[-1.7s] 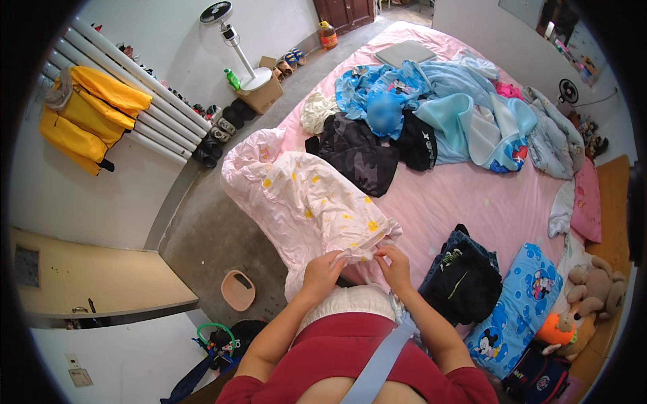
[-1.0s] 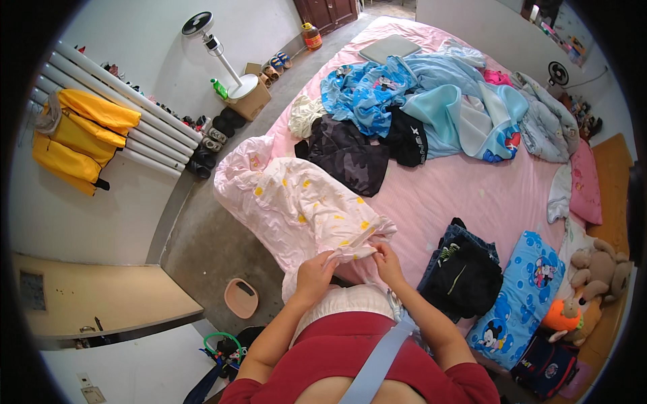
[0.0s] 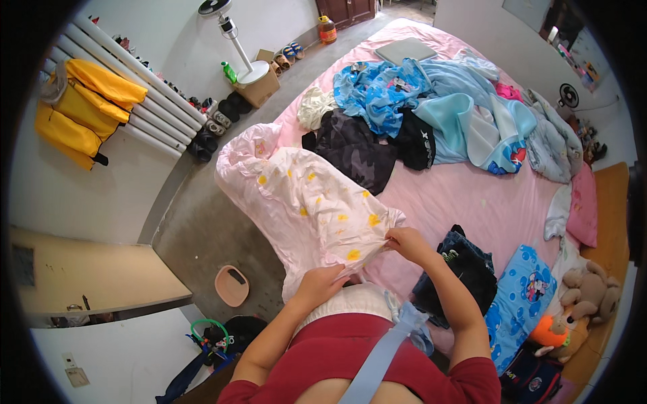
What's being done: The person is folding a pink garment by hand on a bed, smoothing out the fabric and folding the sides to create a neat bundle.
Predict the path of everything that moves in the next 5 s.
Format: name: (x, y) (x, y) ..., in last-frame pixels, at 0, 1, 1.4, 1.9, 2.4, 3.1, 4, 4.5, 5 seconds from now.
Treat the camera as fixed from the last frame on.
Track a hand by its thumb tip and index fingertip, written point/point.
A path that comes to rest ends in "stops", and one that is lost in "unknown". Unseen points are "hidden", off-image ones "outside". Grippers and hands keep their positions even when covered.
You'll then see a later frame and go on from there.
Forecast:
pink garment with yellow prints: (299, 205) (304, 208) (308, 197) (308, 190) (307, 190) (304, 194) (307, 192) (308, 192) (315, 199)
left hand: (348, 279)/(342, 275) (361, 288)/(364, 278) (356, 266)/(362, 260) (374, 255)/(379, 243) (347, 251)/(350, 249) (346, 258)/(348, 257) (345, 248)/(349, 244) (340, 255)/(345, 251) (364, 278)/(371, 268)
right hand: (387, 247)/(388, 242) (404, 259)/(405, 256) (398, 254)/(397, 250) (382, 253)/(382, 248) (381, 250)/(383, 242) (389, 247)/(387, 240) (406, 229)/(409, 230) (421, 235)/(421, 231) (435, 220)/(430, 214)

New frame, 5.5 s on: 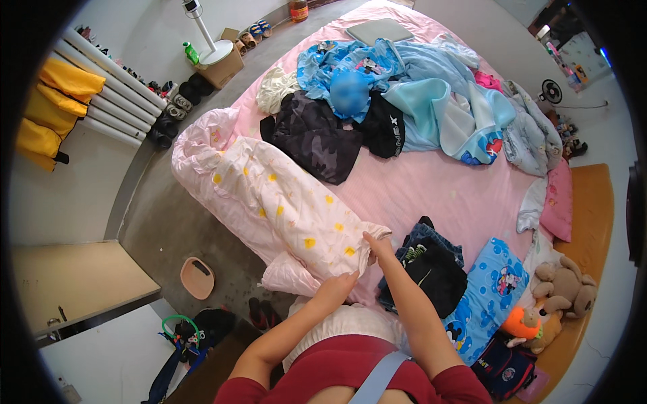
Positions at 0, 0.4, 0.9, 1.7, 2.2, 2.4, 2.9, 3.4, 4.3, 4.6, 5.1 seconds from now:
pink garment with yellow prints: (271, 202) (285, 204) (289, 207) (329, 209) (337, 214) (337, 213) (337, 217) (338, 225) (335, 229) (333, 235) (329, 237)
left hand: (354, 286)/(354, 278) (351, 279)/(354, 268) (341, 280)/(340, 270) (424, 275)/(429, 264) (428, 276)/(431, 266) (424, 269)/(423, 260) (400, 304)/(406, 289) (401, 307)/(405, 296) (389, 305)/(390, 299) (395, 329)/(399, 321) (398, 329)/(402, 322)
right hand: (366, 232)/(369, 235) (387, 225)/(390, 221) (400, 210)/(405, 205) (462, 184)/(463, 176) (457, 208)/(461, 197) (445, 237)/(449, 230) (408, 277)/(403, 279) (430, 275)/(432, 270) (396, 306)/(389, 303) (408, 306)/(402, 302) (406, 308)/(399, 306)

